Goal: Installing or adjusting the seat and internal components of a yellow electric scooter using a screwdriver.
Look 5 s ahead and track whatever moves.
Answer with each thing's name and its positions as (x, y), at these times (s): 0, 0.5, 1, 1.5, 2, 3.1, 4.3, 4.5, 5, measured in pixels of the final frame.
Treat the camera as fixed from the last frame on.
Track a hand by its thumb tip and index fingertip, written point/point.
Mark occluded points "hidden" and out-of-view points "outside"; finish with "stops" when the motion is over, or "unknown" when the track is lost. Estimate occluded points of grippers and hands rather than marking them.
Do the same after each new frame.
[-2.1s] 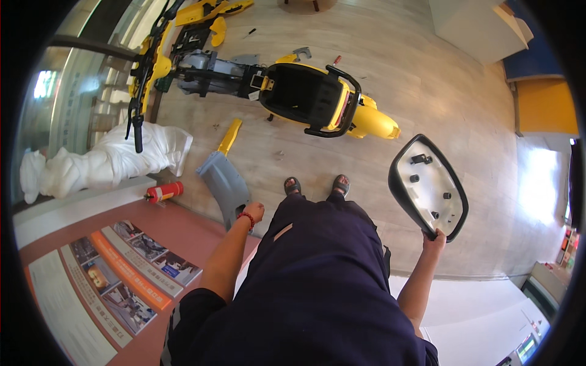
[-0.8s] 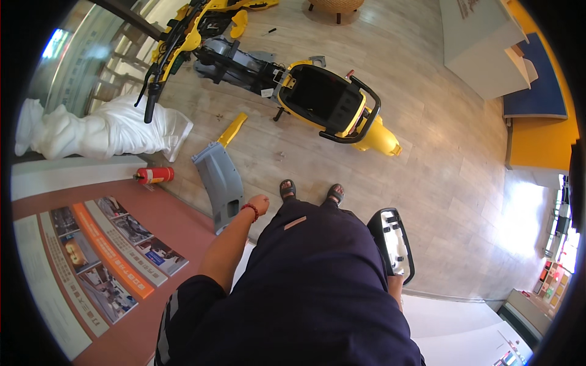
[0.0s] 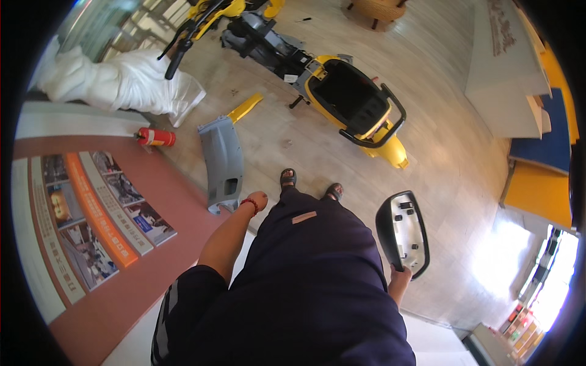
black scooter seat with white underside: (404, 234) (444, 186) (416, 141) (410, 139) (406, 149) (395, 239) (391, 238) (409, 229) (444, 186)
left hand: (265, 199)/(265, 201) (263, 201)/(263, 204) (253, 205)/(254, 208) (245, 202)/(246, 204) (247, 211)/(249, 210) (257, 165)/(255, 171) (318, 146)/(314, 149) (338, 140)/(334, 143) (348, 142)/(343, 145)
right hand: (392, 265)/(397, 268) (446, 233)/(443, 228) (440, 192)/(438, 185) (437, 190)/(435, 185) (431, 200)/(429, 195) (391, 271)/(389, 267) (387, 267)/(383, 263) (408, 254)/(404, 253) (450, 215)/(446, 214)

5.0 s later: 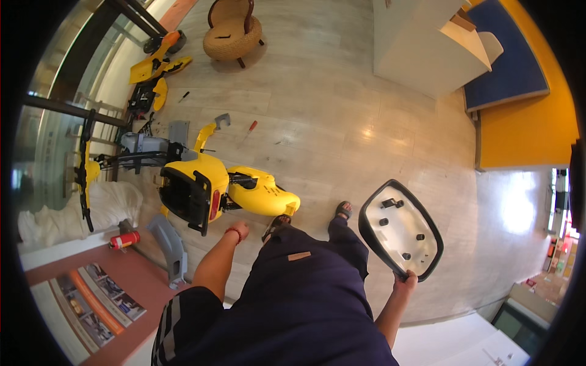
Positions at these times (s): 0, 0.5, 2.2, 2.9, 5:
black scooter seat with white underside: (401, 230) (416, 187) outside outside hidden
left hand: (249, 228)/(248, 230) (273, 231)/(273, 235) (322, 121)/(320, 125) (364, 118)/(364, 119) (358, 136)/(357, 139)
right hand: (409, 271)/(408, 266) (433, 220)/(435, 216) (504, 16)/(500, 14) outside outside

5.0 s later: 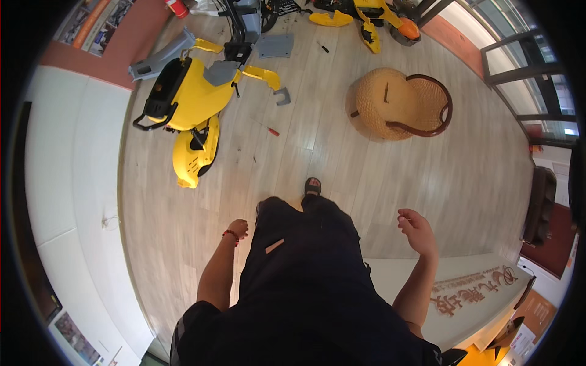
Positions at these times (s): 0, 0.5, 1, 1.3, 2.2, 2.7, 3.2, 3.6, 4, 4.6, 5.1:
black-handled ratchet screwdriver: (385, 92) (385, 92) (397, 115) (405, 118) (315, 99) (203, 188) (134, 225) (106, 220) (95, 200) (90, 150) (86, 124)
left hand: (250, 226)/(250, 224) (244, 211)/(243, 211) (271, 229)/(268, 223) (300, 228)/(298, 231) (325, 260)/(329, 258) (233, 273)/(235, 267) (102, 248)/(102, 239) (94, 231)/(94, 228) (89, 205)/(89, 201) (91, 150)/(94, 148) (91, 113)/(93, 113)
right hand: (404, 221)/(402, 216) (394, 151)/(391, 157) (395, 130)/(400, 131) (394, 127)/(400, 132) (320, 110)/(319, 108) (199, 212)/(199, 212) (123, 238)/(124, 239) (100, 215)/(103, 220) (95, 199)/(97, 201) (95, 160)/(98, 156) (88, 140)/(92, 137)

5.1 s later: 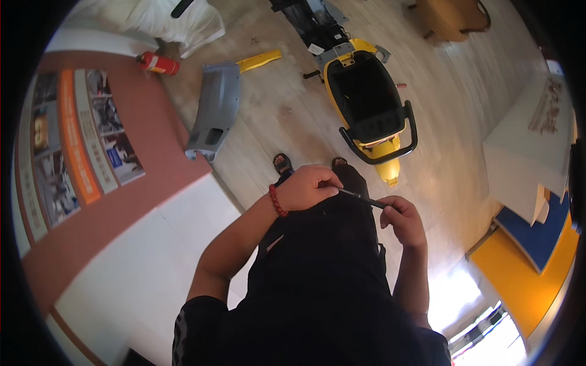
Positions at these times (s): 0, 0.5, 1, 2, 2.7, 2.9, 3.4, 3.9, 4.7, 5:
black-handled ratchet screwdriver: (368, 200) (366, 172) (339, 150) (368, 74) (365, 73) (367, 73) (370, 70) (372, 72) (369, 67) (375, 65)
left hand: (335, 192)/(339, 188) (343, 153)/(346, 151) (323, 122)/(326, 122) (329, 87)/(337, 81) (330, 87)/(338, 81) (330, 87)/(338, 80) (331, 86)/(339, 79) (331, 86)/(339, 79) (367, 71)/(373, 74) (370, 64)/(375, 66)
right hand: (386, 209)/(378, 204) (376, 187)/(371, 185) (343, 166)/(340, 164) (371, 81)/(375, 81) (367, 78)/(372, 78) (369, 77)/(373, 77) (372, 73)/(375, 71) (374, 74)/(379, 77) (369, 63)/(371, 70) (371, 65)/(375, 63)

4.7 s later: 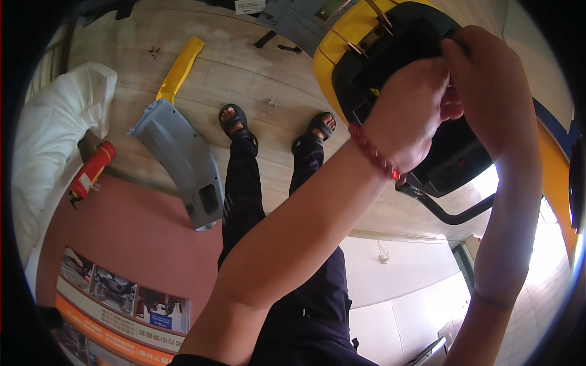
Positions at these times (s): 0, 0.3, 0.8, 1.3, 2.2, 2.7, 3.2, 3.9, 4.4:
black-handled ratchet screwdriver: (447, 51) (455, 40) (462, 73) (456, 72) (468, 63) (471, 60) (469, 59) (466, 48) (469, 48)
left hand: (452, 73)/(462, 78) (432, 29)/(450, 38) (429, 38)/(445, 52) (431, 28)/(449, 40) (441, 37)/(453, 47) (436, 23)/(452, 38) (435, 22)/(452, 41) (430, 21)/(447, 34) (437, 22)/(453, 34)
right hand: (448, 45)/(448, 55) (458, 54)/(454, 34) (471, 92)/(462, 61) (472, 81)/(468, 66) (474, 64)/(478, 70) (474, 62)/(479, 61) (474, 78)/(478, 65) (484, 57)/(479, 45) (474, 64)/(465, 36)

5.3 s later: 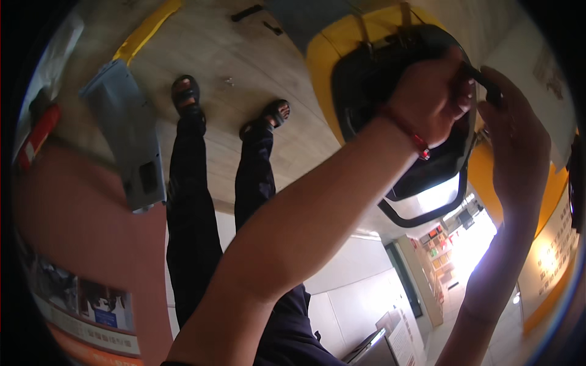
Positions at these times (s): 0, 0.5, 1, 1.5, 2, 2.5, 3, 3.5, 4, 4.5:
black-handled ratchet screwdriver: (480, 79) (468, 81) (464, 85) (469, 100) (467, 98) (474, 75) (455, 116) (373, 282) (389, 275) (429, 265)
left hand: (444, 46)/(457, 59) (440, 42)/(458, 59) (444, 63)/(453, 75) (446, 74)/(450, 84) (443, 62)/(454, 77) (443, 47)/(453, 61) (446, 99)/(453, 111) (395, 276)/(385, 279) (435, 271)/(426, 273) (440, 249)/(439, 249)
right hand: (484, 94)/(484, 79) (468, 97)/(468, 70) (471, 108)/(472, 75) (344, 142)/(332, 101) (482, 132)/(484, 90) (488, 83)/(481, 91) (473, 146)/(462, 140) (355, 285)/(351, 286) (387, 278)/(380, 281) (427, 266)/(424, 265)

